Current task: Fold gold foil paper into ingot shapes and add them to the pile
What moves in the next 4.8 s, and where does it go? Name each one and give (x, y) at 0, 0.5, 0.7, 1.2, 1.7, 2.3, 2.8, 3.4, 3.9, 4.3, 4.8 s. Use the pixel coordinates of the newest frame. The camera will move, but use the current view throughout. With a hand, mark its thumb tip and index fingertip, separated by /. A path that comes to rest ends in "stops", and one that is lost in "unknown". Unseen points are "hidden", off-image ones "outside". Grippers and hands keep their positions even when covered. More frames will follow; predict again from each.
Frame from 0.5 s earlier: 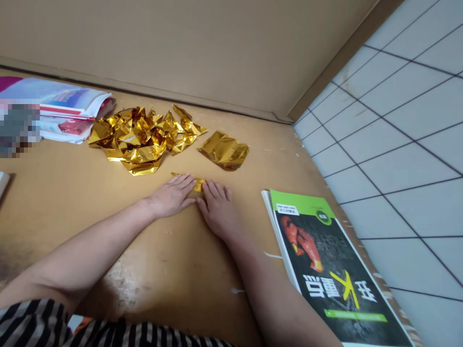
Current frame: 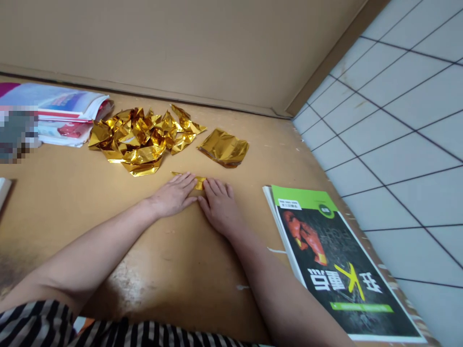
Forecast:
folded gold foil sheet: (198, 183) (198, 182) (199, 182) (198, 183) (198, 182) (192, 180) (185, 181) (192, 182) stops
right hand: (197, 194)/(200, 181) (198, 192)/(199, 180) (198, 192)/(199, 180) (198, 192)/(198, 180) (198, 185)/(197, 180) (183, 183)/(189, 169) (186, 186)/(190, 171) (189, 188)/(191, 170) (187, 186)/(191, 170) (192, 187)/(196, 171) (188, 189)/(188, 173)

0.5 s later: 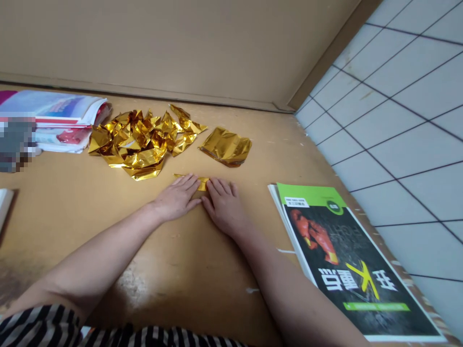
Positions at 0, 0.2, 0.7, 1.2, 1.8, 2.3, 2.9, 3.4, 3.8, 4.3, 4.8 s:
folded gold foil sheet: (201, 184) (202, 184) (201, 184) (201, 184) (195, 182) (188, 183) (195, 184) stops
right hand: (202, 195)/(202, 182) (201, 195)/(202, 182) (201, 195)/(201, 181) (201, 187)/(200, 182) (186, 186)/(191, 170) (189, 189)/(192, 172) (193, 190)/(193, 172) (190, 189)/(193, 172) (195, 189)/(198, 172) (191, 192)/(191, 175) (199, 188)/(196, 176)

